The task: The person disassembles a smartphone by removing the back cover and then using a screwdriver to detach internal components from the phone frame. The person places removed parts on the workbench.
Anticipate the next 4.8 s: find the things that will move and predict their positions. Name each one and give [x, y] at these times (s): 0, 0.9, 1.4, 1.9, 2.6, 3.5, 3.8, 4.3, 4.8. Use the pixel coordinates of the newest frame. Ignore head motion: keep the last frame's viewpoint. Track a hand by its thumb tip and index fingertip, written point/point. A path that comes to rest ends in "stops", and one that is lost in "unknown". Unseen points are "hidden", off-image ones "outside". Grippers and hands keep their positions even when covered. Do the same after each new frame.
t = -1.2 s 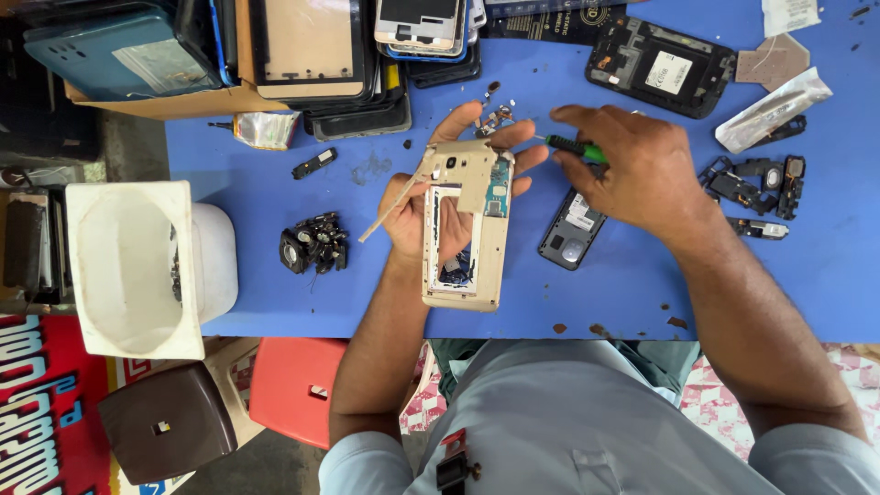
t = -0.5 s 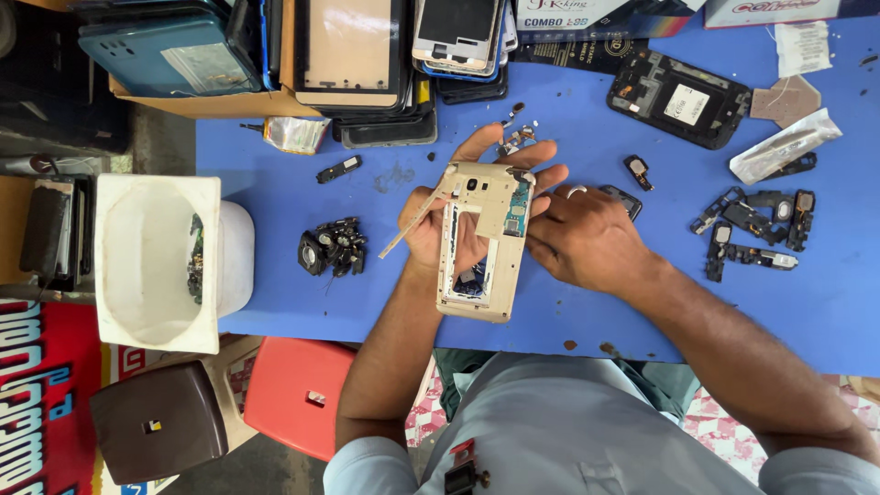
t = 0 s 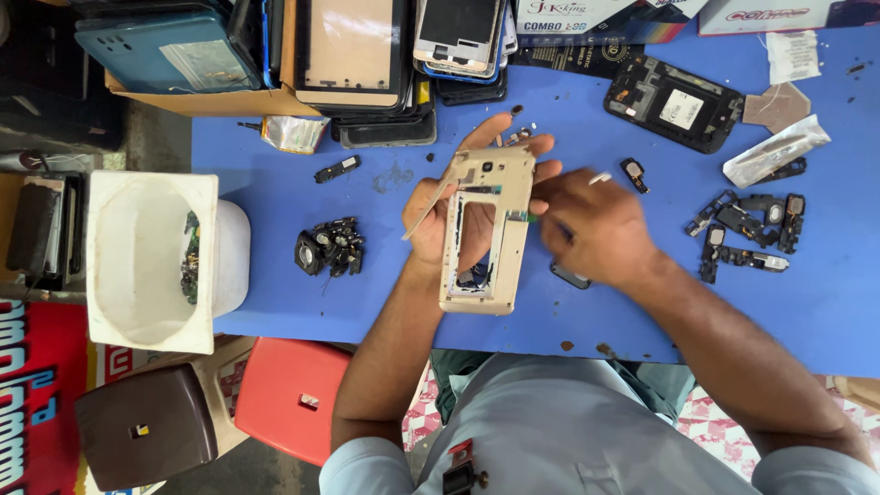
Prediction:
gold smartphone frame with circuit board: [487, 231] [558, 260] [572, 212] [549, 166] [498, 222] [519, 225] [527, 234] [533, 233] [519, 214]
gold back cover piece with thin strip: [481, 172] [602, 206] [620, 189] [625, 192] [636, 154] hidden hidden hidden hidden
left hand: [448, 182]/[504, 119] [572, 218]/[586, 146] [615, 201]/[596, 117] [591, 208]/[576, 133] [514, 165]/[574, 144] [538, 172]/[588, 133] [551, 179]/[594, 148] [542, 176]/[590, 161] [501, 148]/[545, 126]
right hand: [549, 219]/[540, 204] [595, 211]/[601, 182] [611, 190]/[628, 162] [603, 190]/[620, 167] [640, 143]/[650, 134] [579, 190]/[605, 149] [575, 187]/[588, 170] [576, 190]/[597, 177] [628, 161]/[624, 165]

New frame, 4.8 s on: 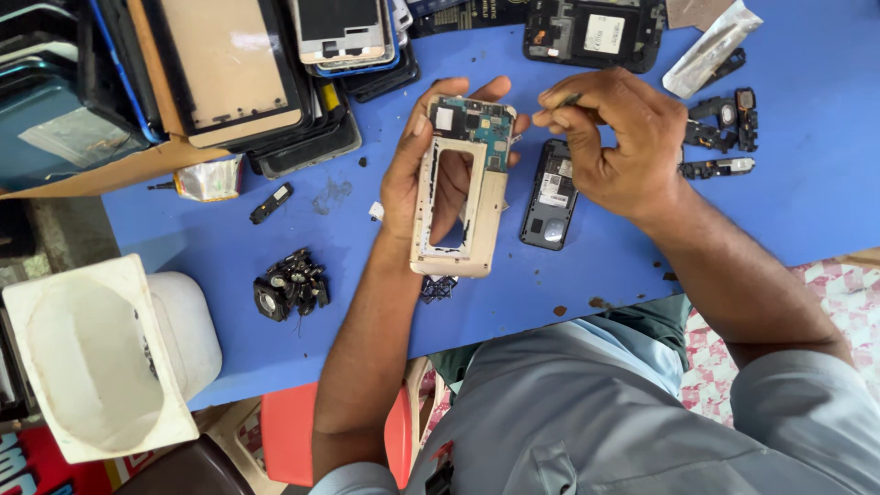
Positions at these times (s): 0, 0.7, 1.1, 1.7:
left hand: [422, 123]/[464, 84] [407, 127]/[464, 87] [431, 136]/[483, 99] [435, 115]/[495, 94]
right hand: [560, 96]/[557, 102] [526, 174]/[526, 149] [527, 141]/[530, 101] [520, 140]/[510, 120]

